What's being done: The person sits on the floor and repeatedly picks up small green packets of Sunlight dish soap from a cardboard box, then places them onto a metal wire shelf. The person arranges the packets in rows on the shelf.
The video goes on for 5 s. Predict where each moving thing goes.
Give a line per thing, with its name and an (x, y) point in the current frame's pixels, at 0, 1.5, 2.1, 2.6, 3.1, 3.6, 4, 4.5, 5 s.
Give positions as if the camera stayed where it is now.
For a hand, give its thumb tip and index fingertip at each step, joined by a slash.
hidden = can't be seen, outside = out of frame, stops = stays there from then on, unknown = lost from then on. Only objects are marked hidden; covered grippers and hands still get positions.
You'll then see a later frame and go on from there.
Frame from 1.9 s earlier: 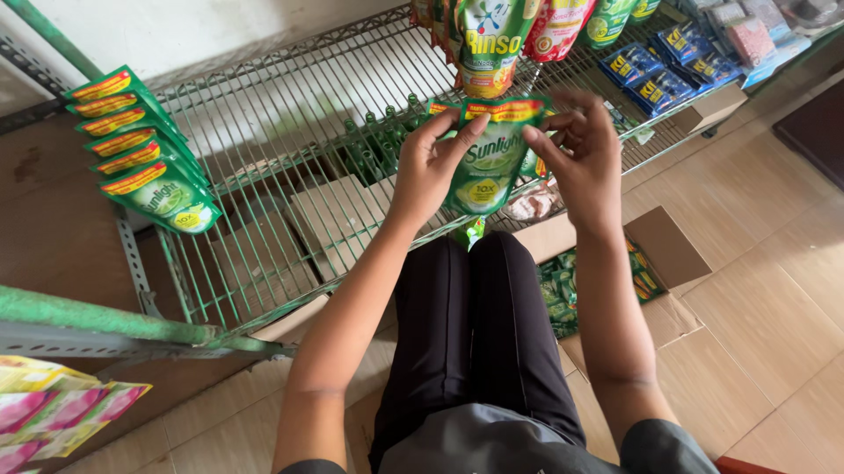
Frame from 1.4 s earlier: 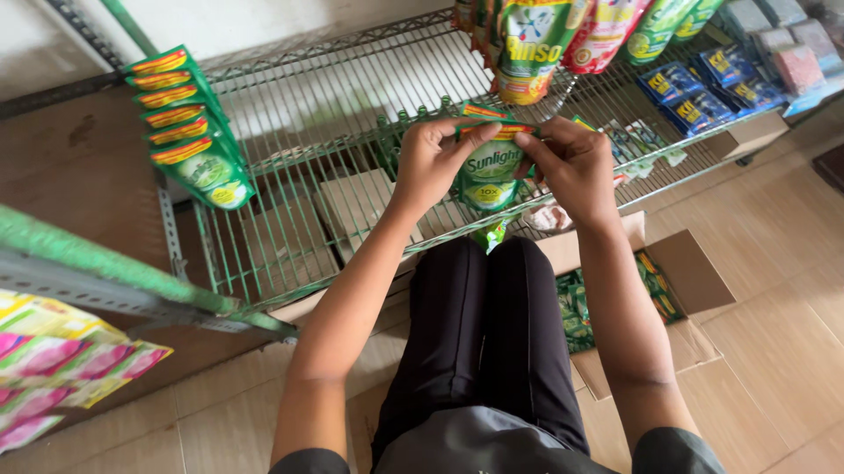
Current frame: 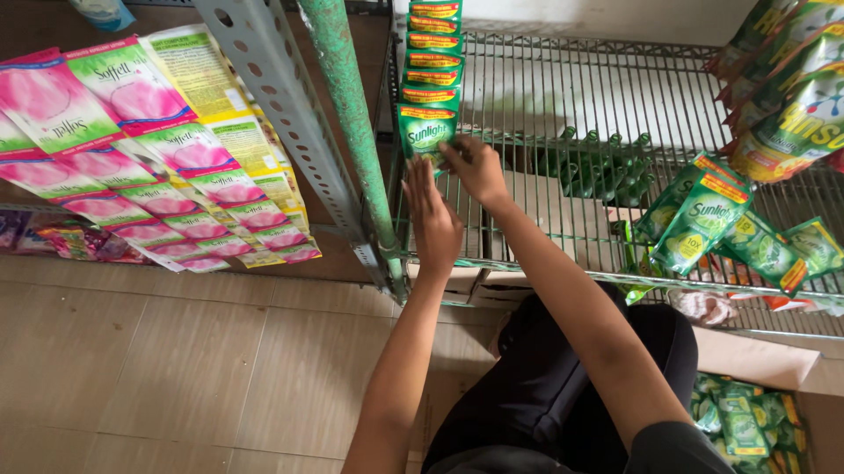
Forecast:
green Sunlight dish soap pouch: (702, 220) (734, 219) (746, 226) (720, 234) (722, 246) (668, 247) (627, 224) (444, 153) (423, 149)
left hand: (438, 200)/(423, 159) (700, 217)/(685, 217) (696, 253)/(684, 220) (666, 258)/(688, 235) (656, 270)/(654, 240) (639, 218)/(644, 227) (597, 213)/(599, 211) (434, 190)/(416, 163) (436, 201)/(424, 164)
right hand: (442, 148)/(443, 151) (732, 291)/(753, 281) (721, 285)/(736, 267) (693, 278)/(703, 268) (711, 292)/(718, 281) (665, 319)/(670, 300) (624, 238)/(617, 233) (465, 163)/(462, 167) (441, 161)/(440, 160)

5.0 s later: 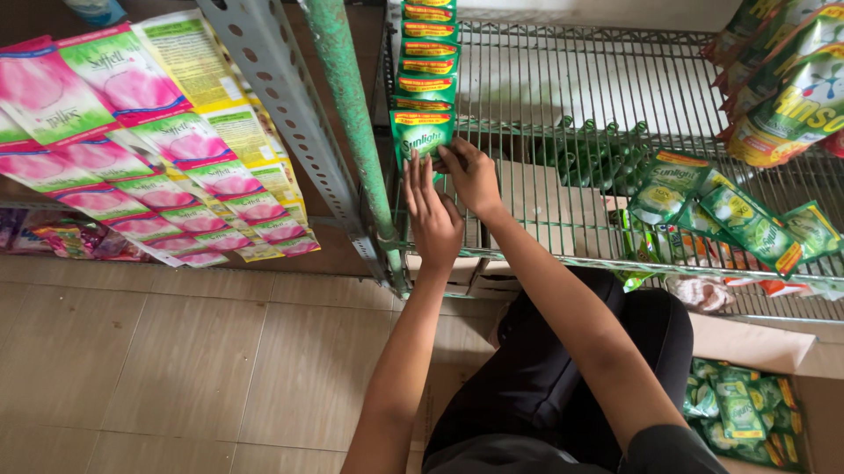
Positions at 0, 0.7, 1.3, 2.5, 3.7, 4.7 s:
green Sunlight dish soap pouch: (667, 188) (667, 188) (660, 186) (639, 215) (633, 243) (518, 172)
left hand: (437, 194)/(425, 157) (489, 187)/(491, 151) (638, 191)/(634, 185) (630, 241)/(644, 217) (615, 211)/(621, 228) (482, 190)/(488, 163)
right hand: (442, 152)/(440, 152) (597, 189)/(610, 184) (708, 216)/(696, 215) (648, 255)/(658, 239) (679, 272)/(682, 263) (546, 190)/(540, 190)

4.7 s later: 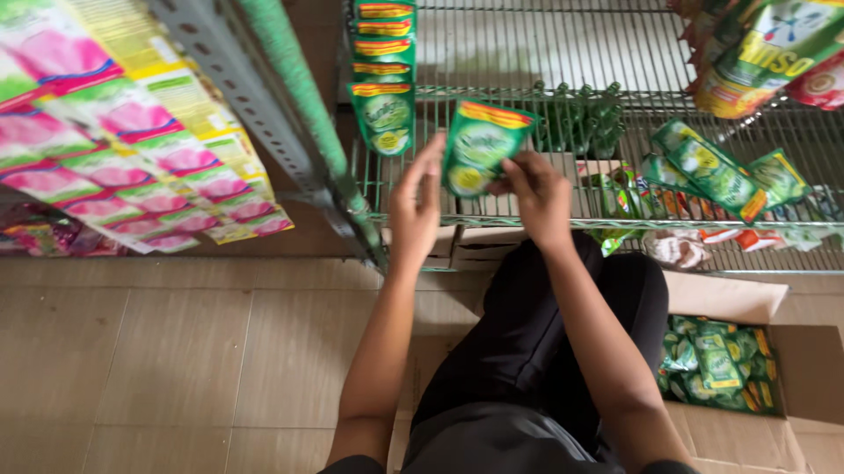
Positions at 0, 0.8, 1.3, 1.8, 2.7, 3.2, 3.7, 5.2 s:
green Sunlight dish soap pouch: (483, 147) (381, 138) (371, 143) stops
green Sunlight dish soap pouch: (709, 171) (709, 171) (709, 171) (730, 188) (603, 177) (584, 160) (579, 157) (394, 146)
left hand: (439, 166)/(444, 139) (393, 186)/(387, 153) (517, 194)/(524, 164) (619, 222)/(629, 197) (599, 200)/(594, 186) (574, 222)/(566, 158) (552, 213)/(547, 161) (375, 193)/(360, 163)
right hand: (508, 163)/(502, 164) (407, 147)/(408, 144) (565, 182)/(561, 174) (744, 219)/(745, 208) (676, 197)/(687, 167) (606, 210)/(616, 176) (591, 229)/(603, 189) (416, 163)/(413, 164)

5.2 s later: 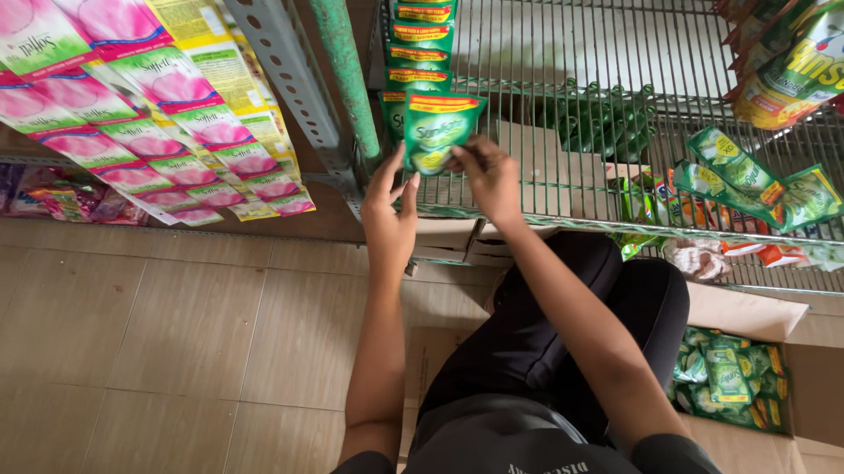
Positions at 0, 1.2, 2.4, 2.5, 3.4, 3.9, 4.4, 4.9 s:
green Sunlight dish soap pouch: (437, 132) (420, 142) (416, 149) stops
green Sunlight dish soap pouch: (719, 188) (719, 188) (769, 216) (779, 207) (670, 203) (673, 205) (674, 225) (652, 205)
left hand: (417, 176)/(404, 144) (457, 188)/(445, 155) (719, 211)/(743, 195) (728, 207)/(734, 196) (652, 244)/(642, 189) (634, 238)/(650, 213) (626, 239)/(624, 210) (633, 219)/(639, 215)
right hand: (457, 151)/(454, 151) (440, 172)/(447, 158) outside outside (671, 253)/(673, 241) (675, 252)/(682, 243) (705, 268)/(707, 261) (677, 271)/(690, 249)

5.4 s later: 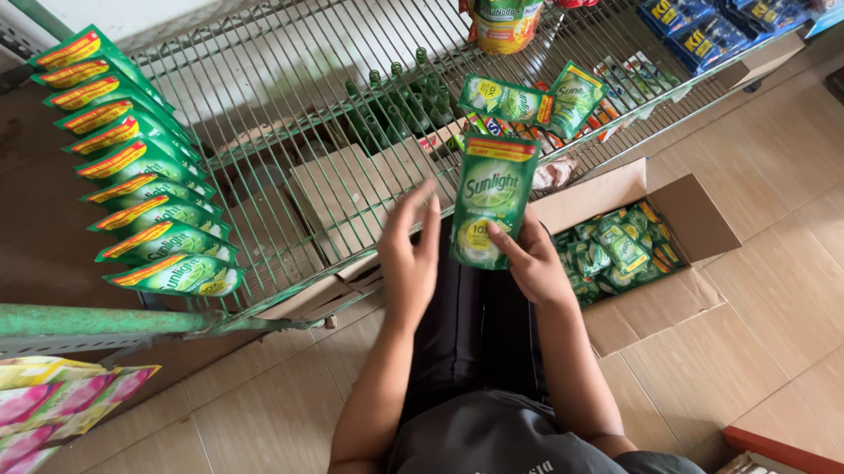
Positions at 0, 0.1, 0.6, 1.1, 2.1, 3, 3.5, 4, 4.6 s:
green Sunlight dish soap pouch: (492, 201) (471, 212) (392, 203) (339, 198) (184, 76) (156, 59) stops
green Sunlight dish soap pouch: (506, 101) (506, 101) (506, 101) (506, 101) (506, 101) (506, 101) (506, 101) (495, 109) (387, 187)
left hand: (443, 207)/(439, 184) (431, 192)/(422, 174) (394, 177)/(390, 177) (341, 166)/(334, 170) (271, 199)/(249, 176) (276, 200)/(261, 181) (287, 198)/(277, 182) (365, 187)/(344, 167) (346, 184)/(356, 166)
right hand: (492, 227)/(491, 196) (478, 237)/(473, 202) (425, 182)/(422, 162) (381, 166)/(384, 159) (231, 79)/(234, 86) (233, 78)/(235, 68) (412, 148)/(406, 136) (504, 135)/(503, 108) (414, 148)/(403, 143)

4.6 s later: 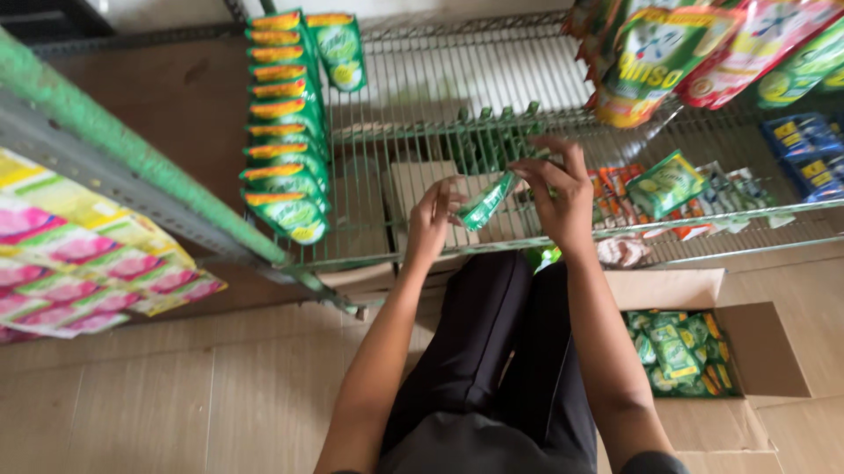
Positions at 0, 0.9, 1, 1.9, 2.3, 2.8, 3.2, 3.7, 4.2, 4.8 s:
green Sunlight dish soap pouch: (489, 200) (492, 187) (492, 187) (395, 84) (355, 68) (356, 76) (356, 76) (347, 67) (347, 67) hidden
left hand: (448, 188)/(459, 176) (489, 212)/(475, 193) (478, 200)/(476, 192) (407, 178)/(373, 148) (396, 178)/(372, 150) (393, 179)/(375, 151) (395, 180)/(378, 152) (408, 176)/(394, 141) (587, 219)/(591, 180) (678, 239)/(690, 205)
right hand: (526, 173)/(518, 165) (520, 191)/(519, 184) (519, 193)/(517, 193) (413, 102)/(409, 105) (376, 80)/(371, 77) (373, 86)/(370, 87) (379, 90)/(379, 86) (504, 190)/(497, 188) (662, 221)/(696, 210) (671, 247)/(696, 236)

